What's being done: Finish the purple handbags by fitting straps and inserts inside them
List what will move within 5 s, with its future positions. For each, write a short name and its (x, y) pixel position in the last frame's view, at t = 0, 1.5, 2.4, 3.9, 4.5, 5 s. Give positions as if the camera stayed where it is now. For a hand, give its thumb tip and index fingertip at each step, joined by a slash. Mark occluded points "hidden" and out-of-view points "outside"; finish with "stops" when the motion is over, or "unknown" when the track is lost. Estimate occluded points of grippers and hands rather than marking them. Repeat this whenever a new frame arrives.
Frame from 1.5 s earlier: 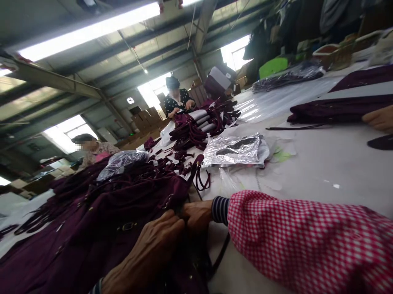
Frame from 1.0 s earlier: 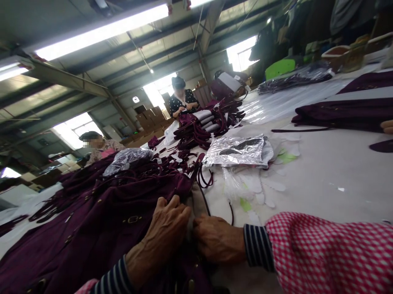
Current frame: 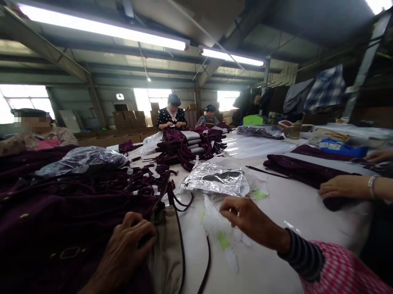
purple handbag with brass buckles and beige lining: (86, 253) (77, 264) (55, 293) (67, 291) (67, 288) (65, 278)
right hand: (223, 214)/(224, 220) (202, 183)/(207, 186) (174, 254)/(181, 263) (170, 260)/(175, 268) (168, 254)/(173, 261) (164, 249)/(168, 253)

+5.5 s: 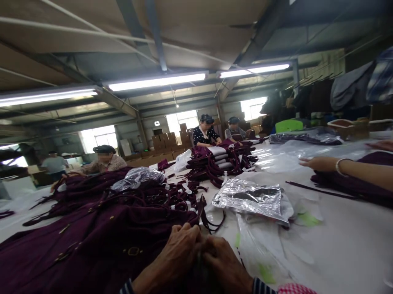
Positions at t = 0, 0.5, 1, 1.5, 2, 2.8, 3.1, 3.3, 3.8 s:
purple handbag with brass buckles and beige lining: (132, 257) (126, 260) (130, 262) (138, 257) (122, 275) (127, 271) stops
folded purple strap with white band: hidden hidden hidden (178, 193) (207, 209) (239, 272) (235, 274) (232, 274) (224, 291)
left hand: (196, 243)/(198, 247) (197, 256)/(201, 260) (202, 254)/(199, 259) (202, 250)/(201, 256) (195, 246)/(190, 258) (197, 242)/(188, 257) (198, 246)/(187, 258) (198, 246)/(188, 260) (197, 247)/(192, 260)
right hand: (208, 259)/(207, 260) (203, 245)/(205, 242) (187, 206)/(187, 210) (183, 195)/(179, 192) (219, 201)/(232, 203) (216, 243)/(213, 244) (204, 231)/(207, 234) (204, 228)/(208, 235) (201, 249)/(193, 236)

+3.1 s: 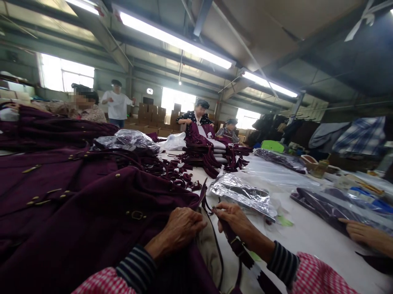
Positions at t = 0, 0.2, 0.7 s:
folded purple strap with white band: (241, 250) (237, 250) (232, 261)
right hand: (215, 210)/(213, 214) (214, 209)/(213, 215) (210, 225)/(201, 213)

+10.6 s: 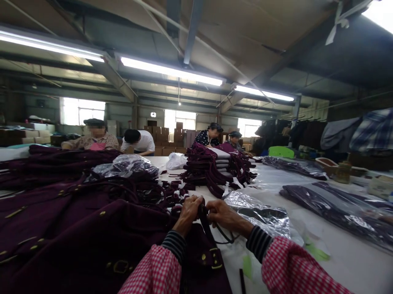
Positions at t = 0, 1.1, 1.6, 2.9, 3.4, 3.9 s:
purple handbag with brass buckles and beige lining: (126, 257) (161, 224) (165, 220) (130, 231) (127, 250) outside
left hand: (203, 195)/(202, 204) (206, 196)/(199, 207) (204, 207)/(199, 207) (208, 215)/(203, 214) (205, 222)/(201, 211) (234, 288)/(239, 282)
right hand: (209, 218)/(204, 216) (219, 240)/(217, 240) (226, 230)/(226, 233) (220, 245)/(224, 253) unknown

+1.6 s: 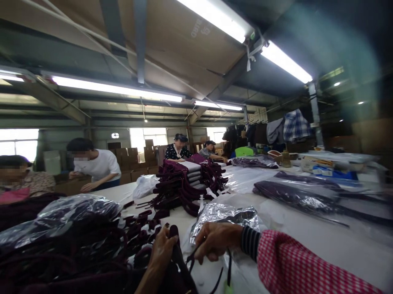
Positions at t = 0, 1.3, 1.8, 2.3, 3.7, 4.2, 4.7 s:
purple handbag with brass buckles and beige lining: (120, 283) outside outside outside outside outside outside
left hand: (177, 236)/(171, 238) (183, 244)/(177, 246) (181, 256)/(175, 242) outside outside unknown
right hand: (197, 262)/(199, 264) (198, 280)/(203, 290) unknown

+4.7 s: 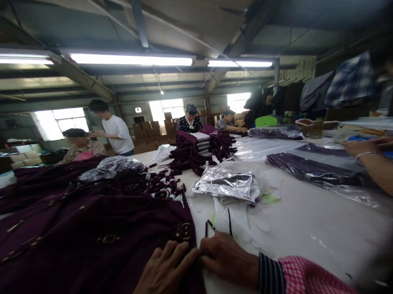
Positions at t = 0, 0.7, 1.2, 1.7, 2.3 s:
purple handbag with brass buckles and beige lining: (111, 252) (105, 281) outside outside outside
left hand: (173, 277)/(197, 252) (174, 260)/(195, 237) (185, 271)/(199, 255) outside outside
right hand: (203, 259)/(203, 259) (211, 270)/(211, 275) (205, 255)/(203, 260) (202, 242)/(203, 243) outside

